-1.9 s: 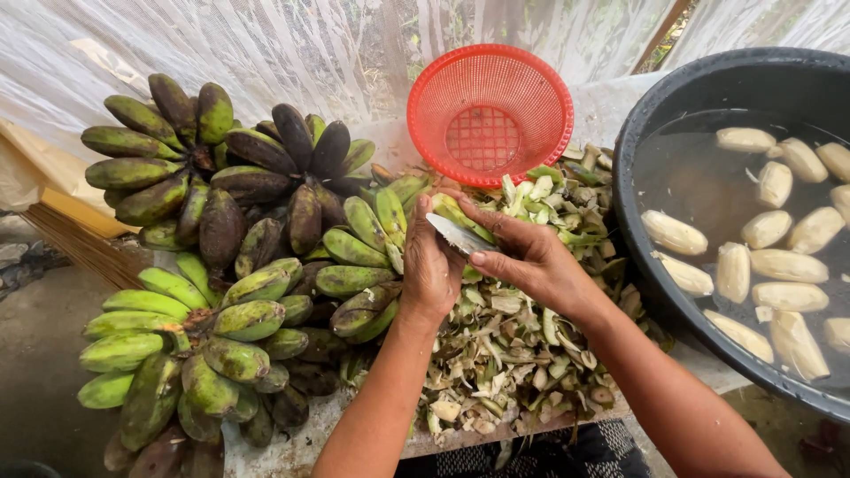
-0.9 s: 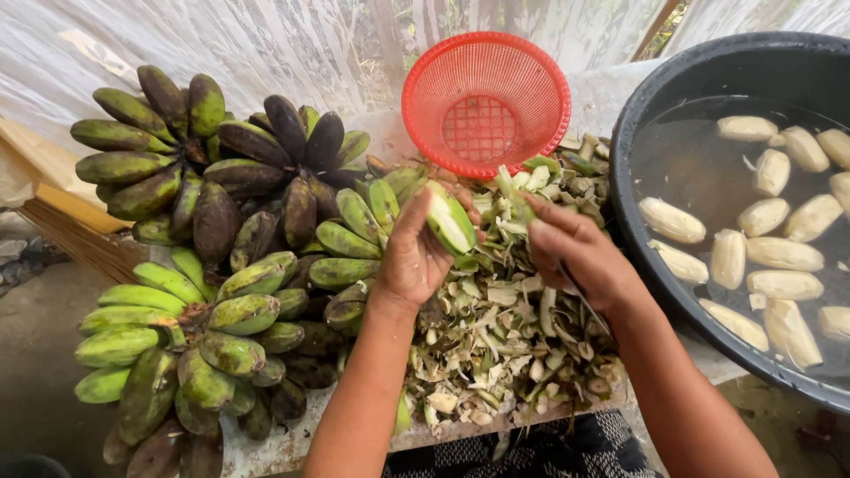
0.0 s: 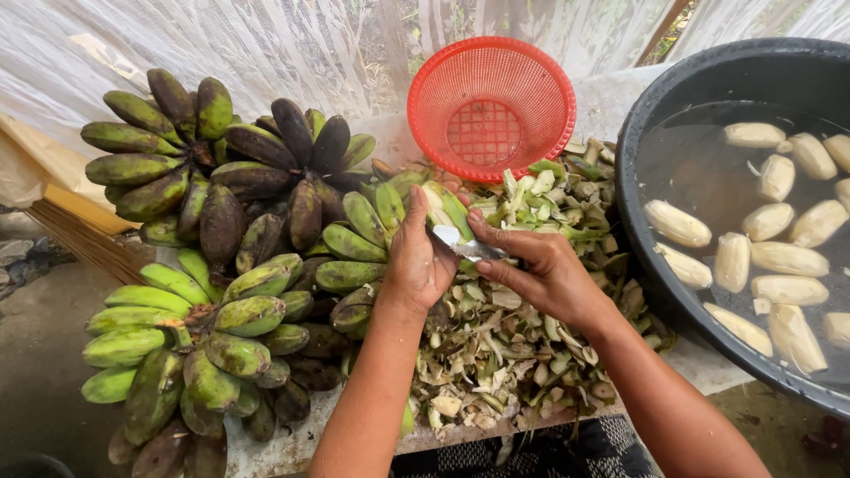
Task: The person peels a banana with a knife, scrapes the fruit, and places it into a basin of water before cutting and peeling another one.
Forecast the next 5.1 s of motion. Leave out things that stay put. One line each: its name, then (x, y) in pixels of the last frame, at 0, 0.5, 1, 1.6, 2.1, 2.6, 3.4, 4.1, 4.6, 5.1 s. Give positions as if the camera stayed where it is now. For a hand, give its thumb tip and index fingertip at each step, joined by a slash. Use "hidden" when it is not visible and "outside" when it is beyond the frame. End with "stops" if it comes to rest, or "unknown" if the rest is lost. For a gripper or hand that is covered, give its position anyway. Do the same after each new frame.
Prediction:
green banana: (446, 212) (450, 216) (455, 214) (466, 208) (461, 202) (459, 201) (436, 205) (447, 209) stops
steel knife: (479, 250) (482, 256) (495, 270) (491, 238) (496, 253) (498, 255) (562, 282) (488, 241) (484, 254) (480, 248)
left hand: (409, 188)/(450, 185) (412, 196)/(453, 185) (426, 197)/(457, 186) (445, 208)/(465, 170) (454, 210)/(460, 171) (469, 208)/(459, 168) (394, 192)/(436, 172) (422, 194)/(453, 181) (425, 196)/(449, 172) (417, 195)/(449, 176)
right hand: (480, 270)/(471, 221) (486, 277)/(483, 213) (488, 253)/(478, 220) (493, 251)/(491, 194) (486, 240)/(482, 191) (490, 226)/(477, 188) (535, 237)/(537, 188) (486, 261)/(482, 212) (485, 276)/(488, 204) (477, 271)/(474, 213)

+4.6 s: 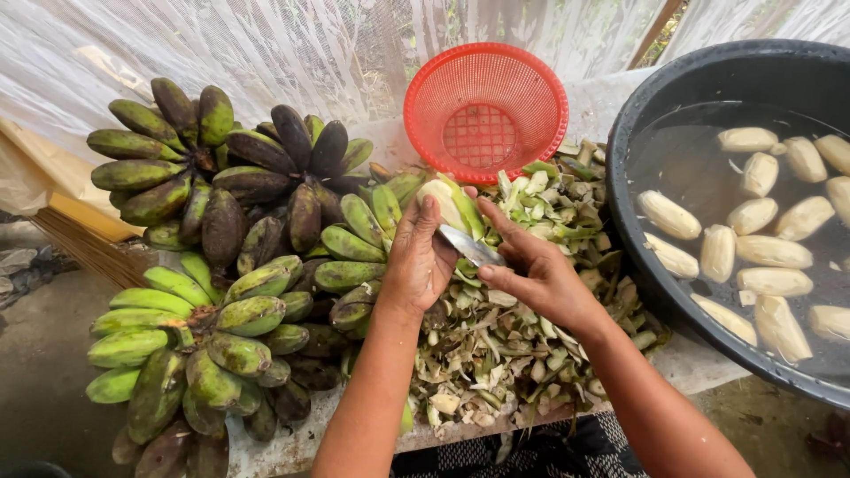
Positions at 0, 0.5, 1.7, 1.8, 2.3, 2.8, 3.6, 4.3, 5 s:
green banana: (449, 207) (443, 207) (449, 209) (449, 207) (448, 207) (443, 208) (449, 212) (461, 226) (436, 214)
steel knife: (481, 254) (477, 248) (497, 253) (502, 263) (547, 266) (479, 256) (487, 242) (558, 275) (468, 257)
left hand: (423, 197)/(446, 173) (415, 197)/(447, 178) (428, 203)/(441, 173) (434, 204)/(443, 173) (416, 198)/(441, 178) (423, 200)/(434, 176) (428, 198)/(440, 179) (444, 214)/(457, 191) (413, 208)/(427, 191)
right hand: (482, 275)/(485, 205) (475, 270)/(470, 214) (491, 242)/(481, 203) (485, 239)/(477, 204) (560, 224)/(526, 214) (470, 277)/(472, 200) (486, 258)/(475, 214) (558, 225)/(510, 211) (461, 275)/(462, 211)

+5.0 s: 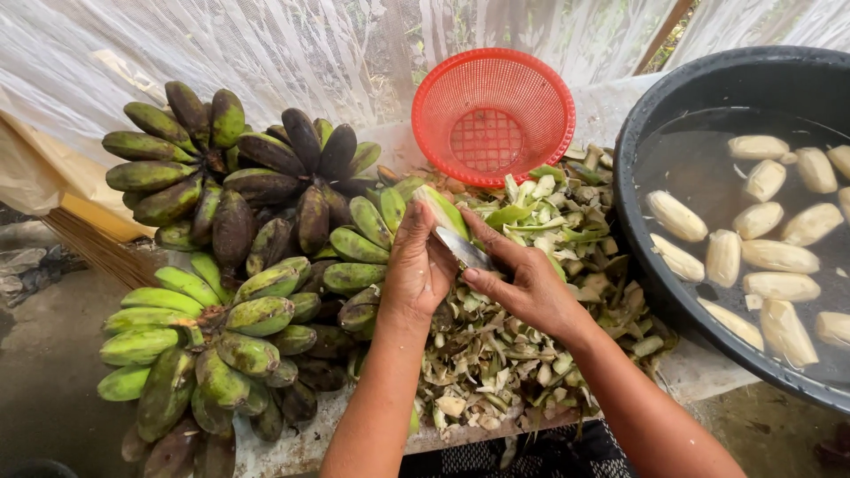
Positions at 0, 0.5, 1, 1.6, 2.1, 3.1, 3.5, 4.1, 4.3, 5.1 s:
green banana: (441, 215) (440, 217) (457, 212) (466, 212) (470, 225) (442, 213) (442, 215) (445, 208) (446, 209) (457, 209)
steel knife: (473, 258) (484, 267) (483, 245) (486, 240) (527, 269) (475, 258) (477, 252) (481, 250) (484, 245) (509, 274)
left hand: (419, 209)/(432, 193) (421, 214)/(429, 194) (445, 221)/(446, 183) (456, 216)/(459, 181) (462, 221)/(469, 183) (410, 198)/(440, 184) (412, 199)/(440, 184) (422, 205)/(445, 172) (424, 205)/(445, 170) (440, 209)/(449, 175)
right hand: (466, 275)/(467, 212) (474, 252)/(470, 227) (476, 266)/(476, 194) (488, 258)/(481, 204) (513, 235)/(494, 216) (467, 281)/(470, 205) (472, 273)/(469, 220) (475, 269)/(471, 211) (481, 263)/(471, 211) (512, 230)/(490, 211)

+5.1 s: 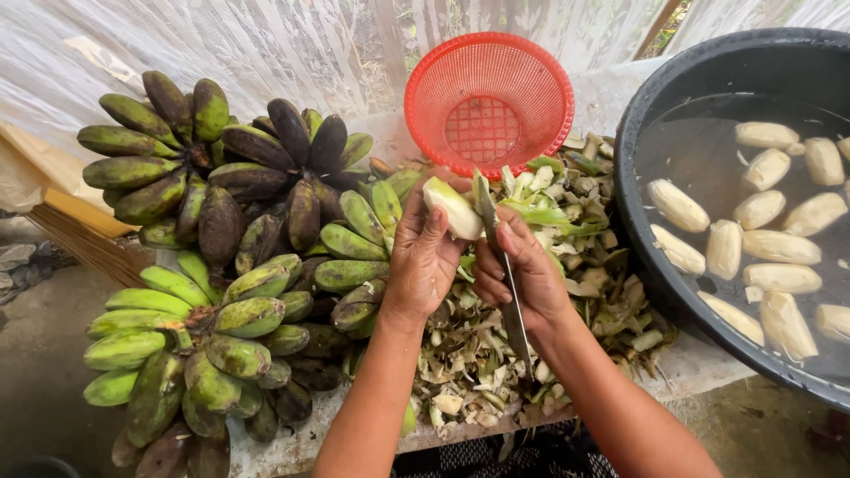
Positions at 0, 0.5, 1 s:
green banana: (452, 208) (431, 206) (437, 205)
steel knife: (506, 275) (563, 270) (471, 252)
left hand: (433, 210)/(443, 173) (396, 199)/(427, 168) (409, 203)/(436, 174)
right hand: (509, 230)/(486, 210) (544, 224)/(547, 178) (464, 272)/(467, 209)

